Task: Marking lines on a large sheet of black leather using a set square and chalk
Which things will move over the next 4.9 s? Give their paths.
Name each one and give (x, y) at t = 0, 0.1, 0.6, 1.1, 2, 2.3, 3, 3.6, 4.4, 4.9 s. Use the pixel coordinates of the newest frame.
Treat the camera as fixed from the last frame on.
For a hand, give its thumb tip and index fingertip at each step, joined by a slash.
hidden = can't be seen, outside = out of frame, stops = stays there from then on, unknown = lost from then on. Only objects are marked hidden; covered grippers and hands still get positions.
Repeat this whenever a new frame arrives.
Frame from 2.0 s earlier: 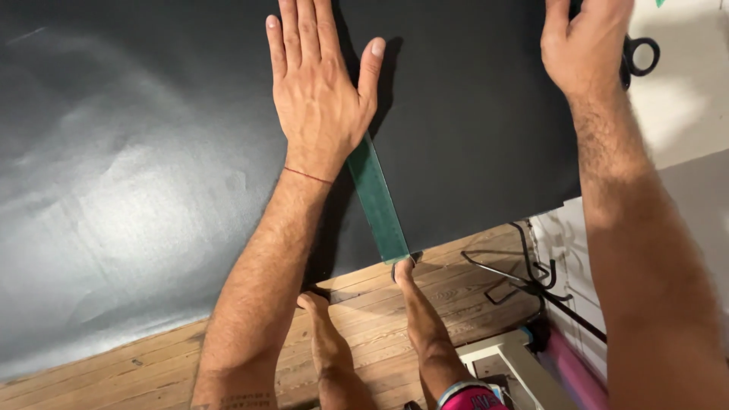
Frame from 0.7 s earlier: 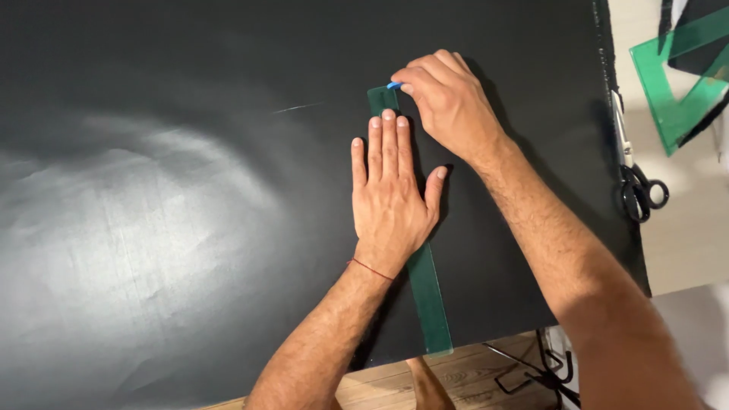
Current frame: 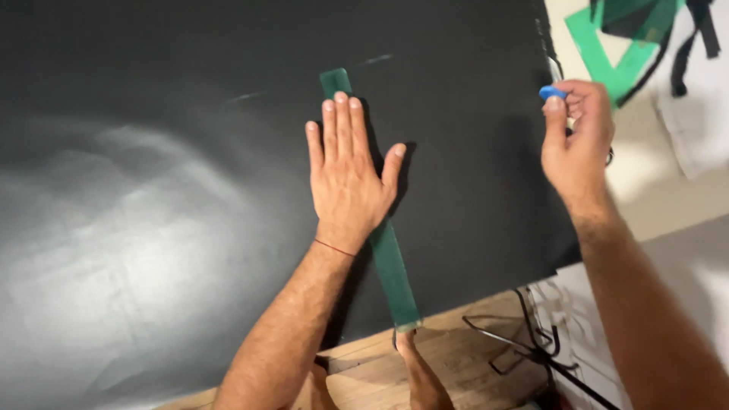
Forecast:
green straight ruler: (370, 202) (392, 207) (485, 163) (488, 158) (485, 165) (482, 164) (483, 162) (487, 161) (403, 237) (316, 264)
blue tailor's chalk: (551, 92) (560, 125) (622, 106) (623, 106) (454, 34) (449, 35) (452, 34) (525, 6) (687, 267) (630, 300)
left hand: (404, 146)/(355, 102) (427, 153)/(371, 105) (509, 115)/(459, 72) (515, 112)/(462, 67) (501, 112)/(458, 68) (499, 112)/(457, 67) (500, 112)/(458, 67) (503, 112)/(462, 67) (359, 211)/(315, 176) (294, 408)/(232, 381)
right hand: (558, 99)/(560, 88) (566, 123)/(569, 112) (631, 112)/(628, 103) (631, 110)/(631, 100) (468, 29)/(455, 29) (462, 30)/(451, 30) (463, 30)/(456, 30) (540, 5)/(531, 2) (684, 276)/(692, 258) (632, 311)/(619, 299)

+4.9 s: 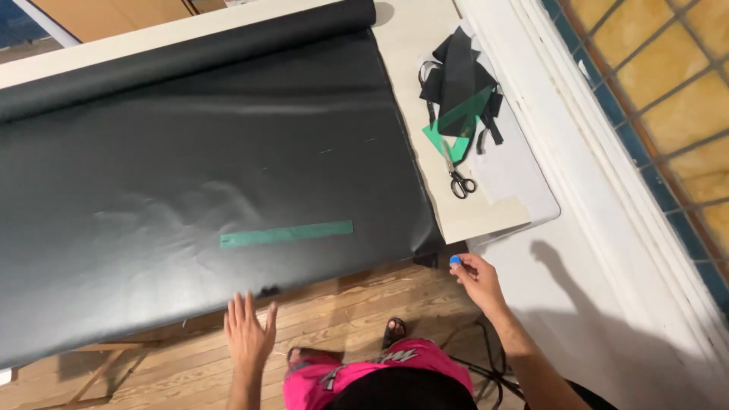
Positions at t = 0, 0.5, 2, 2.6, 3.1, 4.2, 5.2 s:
blue tailor's chalk: (456, 261) (394, 241) hidden hidden hidden (90, 287) (63, 261)
green triangular set square: (459, 125) (459, 125) (468, 108) (210, 253) (54, 330) outside outside
left hand: (274, 309)/(246, 293) (262, 293)/(240, 278) (245, 281)/(230, 275) (145, 346)/(159, 333) outside outside outside
right hand: (454, 265)/(453, 262) (392, 244)/(395, 239) (466, 109)/(478, 118) (205, 269)/(210, 271) (124, 288)/(131, 293) (83, 291)/(95, 275) (56, 266)/(69, 249)

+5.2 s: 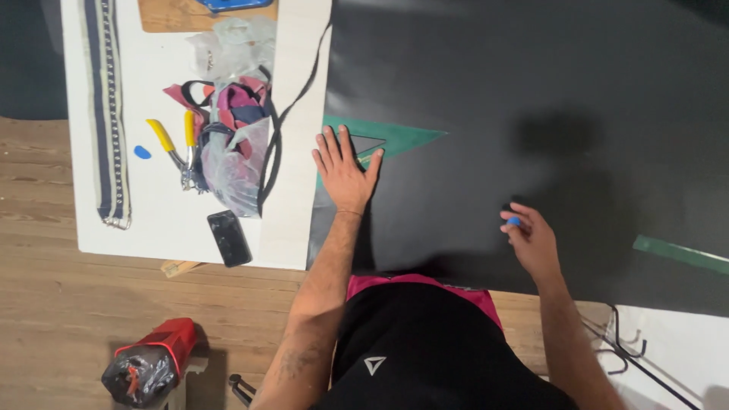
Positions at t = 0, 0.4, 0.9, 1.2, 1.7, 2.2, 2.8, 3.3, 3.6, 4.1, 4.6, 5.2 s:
blue tailor's chalk: (513, 222) (485, 137) (401, 105) (331, 109) (332, 113) (473, 125) (585, 201) (622, 201) (588, 174) (478, 127) (448, 133) (504, 141)
green triangular set square: (364, 141) (369, 143) (366, 140) (363, 143) (366, 144) (368, 138) (438, 156) (484, 164) stops
left hand: (384, 152)/(342, 127) (385, 151)/(344, 128) (385, 151)/(344, 126) (383, 151)/(342, 127) (385, 151)/(344, 127) (388, 149)/(345, 124) (453, 169)/(416, 143) (501, 172)/(464, 147) (500, 172)/(464, 148) (501, 172)/(463, 148) (496, 174)/(461, 150) (501, 169)/(464, 147)
right hand: (507, 226)/(513, 206) (480, 141)/(482, 133) (402, 113)/(398, 100) (338, 112)/(331, 103) (337, 112)/(333, 111) (475, 126)/(474, 124) (583, 208)/(585, 197) (623, 205)/(621, 195) (589, 180)/(590, 169) (483, 129)/(480, 125) (451, 137)/(446, 133) (508, 139)/(503, 134)

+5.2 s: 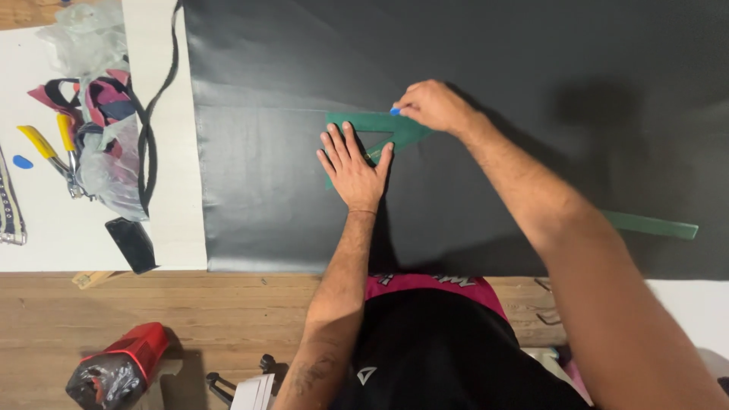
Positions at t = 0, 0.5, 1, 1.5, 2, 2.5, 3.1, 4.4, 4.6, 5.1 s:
blue tailor's chalk: (395, 112) (427, 103) (351, 113) (372, 111) (544, 110) (591, 152) (568, 123) (557, 120) (655, 117) (635, 136)
green triangular set square: (371, 138) (371, 138) (371, 139) (370, 136) (376, 137) (466, 144) (472, 146) (476, 146) (477, 145) (539, 146)
left hand: (391, 143)/(345, 122) (392, 144)/(346, 122) (393, 145)/(345, 123) (393, 144)/(346, 122) (392, 150)/(347, 127) (481, 152)/(440, 128) (490, 154)/(449, 131) (491, 152)/(450, 132) (494, 155)/(453, 133) (555, 154)/(513, 131)
right hand: (398, 108)/(394, 103) (429, 110)/(424, 101) (356, 115)/(350, 110) (380, 114)/(375, 114) (547, 117)/(543, 107) (593, 160)/(592, 148) (568, 129)/(565, 119) (565, 116)/(553, 114) (658, 121)/(650, 112) (635, 142)/(632, 133)

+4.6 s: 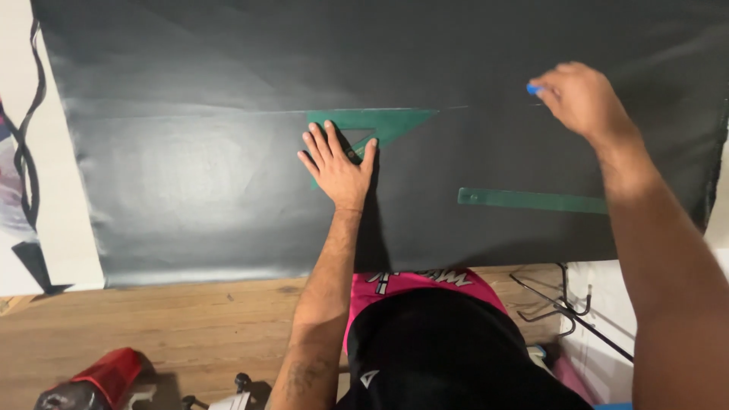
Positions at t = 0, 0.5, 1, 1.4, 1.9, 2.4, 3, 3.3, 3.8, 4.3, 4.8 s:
blue tailor's chalk: (533, 89) (513, 109) (416, 106) (403, 108) (428, 107) (601, 108) (594, 132) (583, 108) (466, 110) (449, 109) (604, 94)
green triangular set square: (355, 134) (420, 130) (418, 131) (418, 131) (420, 132) (428, 127) (478, 129) (485, 132) (485, 133) (483, 135) (488, 129)
left hand: (375, 143)/(328, 125) (439, 137)/(391, 117) (438, 137)/(392, 119) (437, 138)/(392, 120) (438, 136)/(392, 120) (446, 139)/(399, 117) (498, 138)/(450, 118) (505, 139)/(460, 117) stops
right hand: (535, 93)/(528, 84) (515, 116)/(509, 107) (423, 108)/(419, 105) (408, 109)/(405, 106) (434, 107)/(429, 105) (611, 110)/(601, 106) (597, 139)/(593, 128) (587, 112)/(581, 104) (471, 108)/(465, 102) (458, 111)/(452, 104) (617, 95)/(603, 92)

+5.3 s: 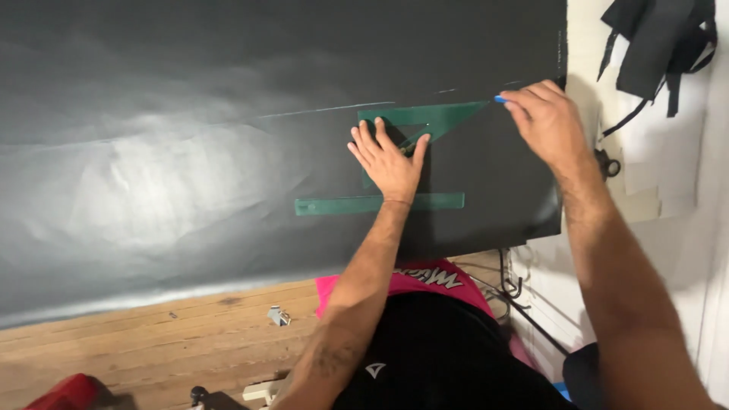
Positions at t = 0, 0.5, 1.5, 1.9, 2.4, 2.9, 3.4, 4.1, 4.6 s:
blue tailor's chalk: (501, 99) (451, 102) (369, 110) (460, 95) (596, 148) (569, 107) (500, 85) (565, 79) (585, 76)
green triangular set square: (406, 131) (415, 128) (415, 127) (416, 125) (422, 122) (490, 110) (496, 112) (499, 113) (463, 118)
left hand: (426, 137)/(376, 122) (437, 132)/(386, 116) (432, 133)/(386, 118) (438, 128)/(387, 116) (444, 132)/(389, 114) (512, 126)/(463, 106) (516, 124)/(472, 103) (518, 123)/(471, 103) (482, 130)/(433, 110)
right hand: (509, 105)/(503, 98) (455, 103)/(450, 99) (377, 113)/(378, 115) (470, 96)/(466, 100) (604, 154)/(597, 148) (575, 113)/(572, 108) (505, 86)/(501, 82) (572, 80)/(561, 79) (590, 79)/(585, 71)

